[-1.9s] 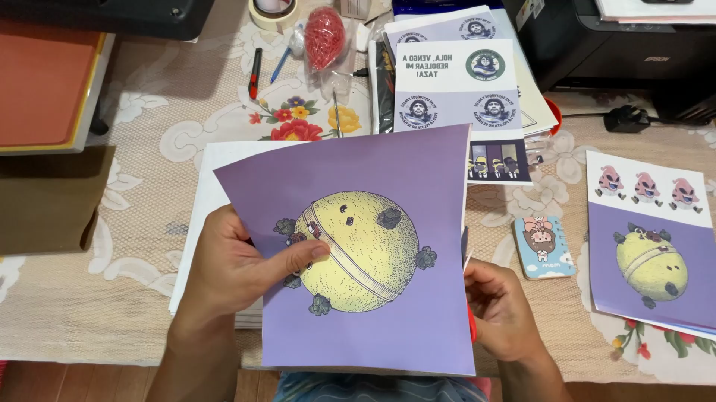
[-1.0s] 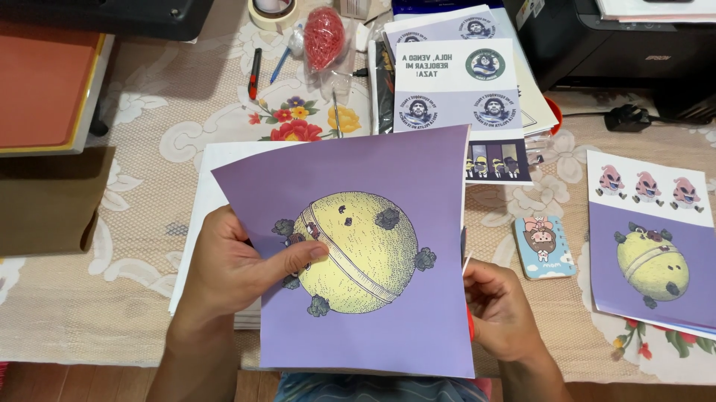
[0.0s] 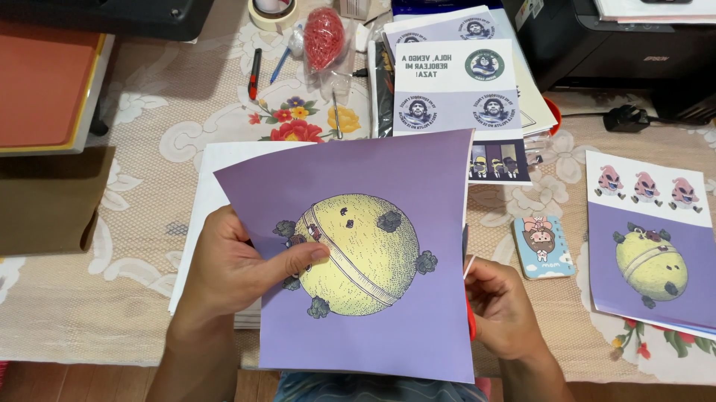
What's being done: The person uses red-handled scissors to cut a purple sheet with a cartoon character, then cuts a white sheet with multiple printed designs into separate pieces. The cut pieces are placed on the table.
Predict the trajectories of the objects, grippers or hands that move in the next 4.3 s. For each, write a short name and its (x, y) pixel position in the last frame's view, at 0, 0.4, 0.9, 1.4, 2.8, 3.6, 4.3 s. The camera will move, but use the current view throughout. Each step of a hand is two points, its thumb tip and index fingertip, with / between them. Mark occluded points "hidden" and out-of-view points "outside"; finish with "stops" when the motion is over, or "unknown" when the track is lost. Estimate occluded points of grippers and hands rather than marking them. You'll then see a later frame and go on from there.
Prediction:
purple sheet with yellow cartoon character: (358, 254) (358, 255) (359, 259) (359, 258) (362, 264) stops
right hand: (439, 312)/(446, 299) (439, 311)/(449, 301) (439, 318)/(449, 300) (440, 310)/(459, 303) (440, 309)/(444, 286) stops

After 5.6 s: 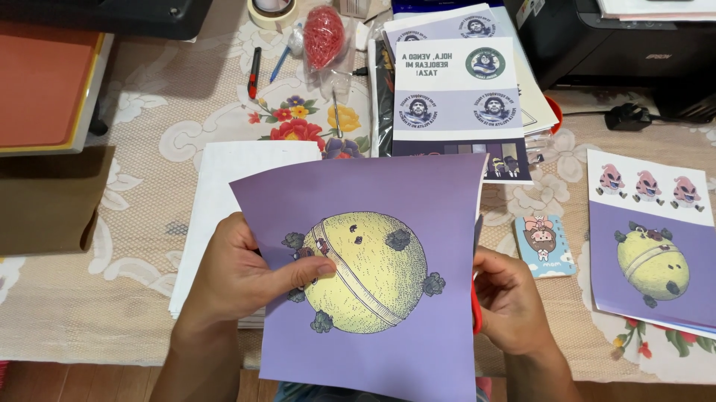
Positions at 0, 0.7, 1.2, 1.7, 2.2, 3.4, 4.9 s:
left hand: (333, 268)/(321, 252) (332, 269)/(316, 255) (332, 268)/(320, 252) (333, 272)/(316, 260) (332, 272)/(319, 258) (333, 275)/(313, 272) (335, 280)/(321, 269)

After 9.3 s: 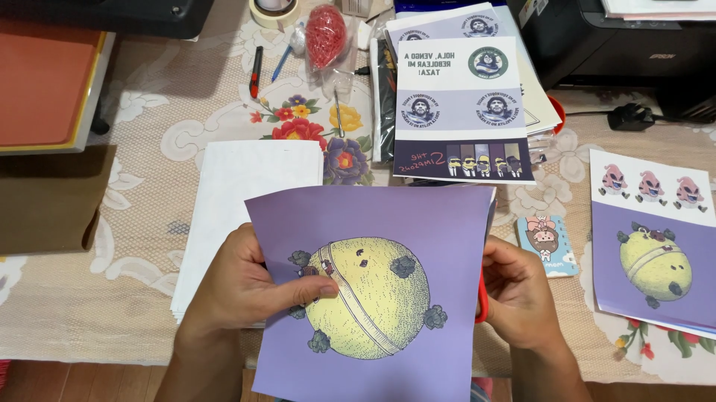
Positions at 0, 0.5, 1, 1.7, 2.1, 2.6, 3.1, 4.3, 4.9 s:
right hand: (453, 298)/(457, 263) (453, 296)/(457, 269) (456, 296)/(458, 266) (460, 296)/(460, 262) (460, 296)/(461, 266) (459, 295)/(462, 267) (468, 303)/(463, 263) (466, 296)/(467, 267) (470, 294)/(465, 250)

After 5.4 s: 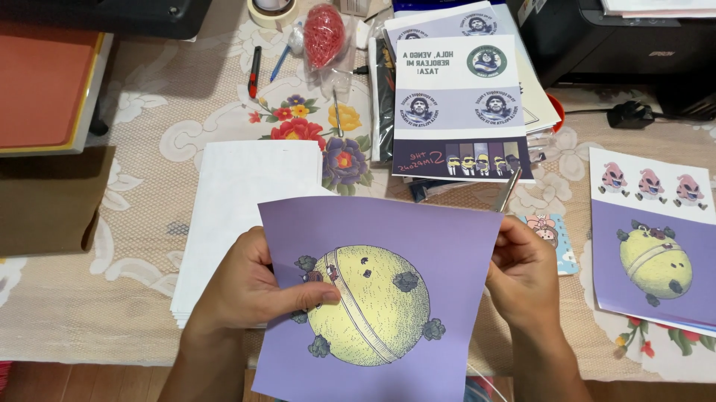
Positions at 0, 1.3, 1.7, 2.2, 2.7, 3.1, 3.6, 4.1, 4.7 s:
purple sheet with yellow cartoon character: (369, 304) (343, 236) (336, 206) (336, 214) (335, 215) (336, 216) (316, 187) (284, 81) (287, 111)
red-handled scissors: (505, 209) (496, 334) (517, 310) (464, 335) (485, 304) (518, 224) (455, 227) (431, 229) (449, 60)
left hand: (335, 294)/(320, 284) (314, 236)/(309, 212) (326, 199)/(324, 178) (341, 182)/(356, 155) (288, 172)/(283, 152) (280, 212)/(260, 193) (259, 165)/(261, 151) (226, 70)/(222, 61) unknown
right hand: (465, 250)/(473, 229) (498, 347)/(499, 318) (508, 323)/(521, 290) (468, 356)/(463, 318) (483, 321)/(488, 290) (509, 242)/(532, 210) (464, 251)/(461, 208) (428, 250)/(427, 215) (427, 72)/(422, 58)

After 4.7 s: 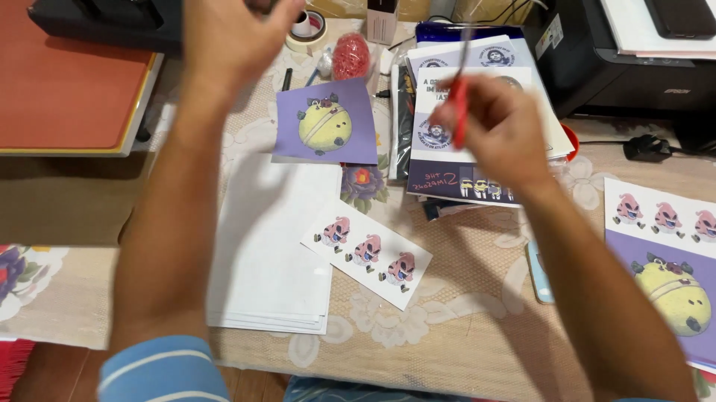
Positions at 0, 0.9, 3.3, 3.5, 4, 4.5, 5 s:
red-handled scissors: (460, 95) (449, 276) (402, 252) stops
white sheet with multiple printed designs: (470, 136) (470, 136) (470, 136) (470, 136) (464, 141) (446, 152) (425, 118)
right hand: (440, 105)/(437, 92) (448, 290)/(454, 272) unknown

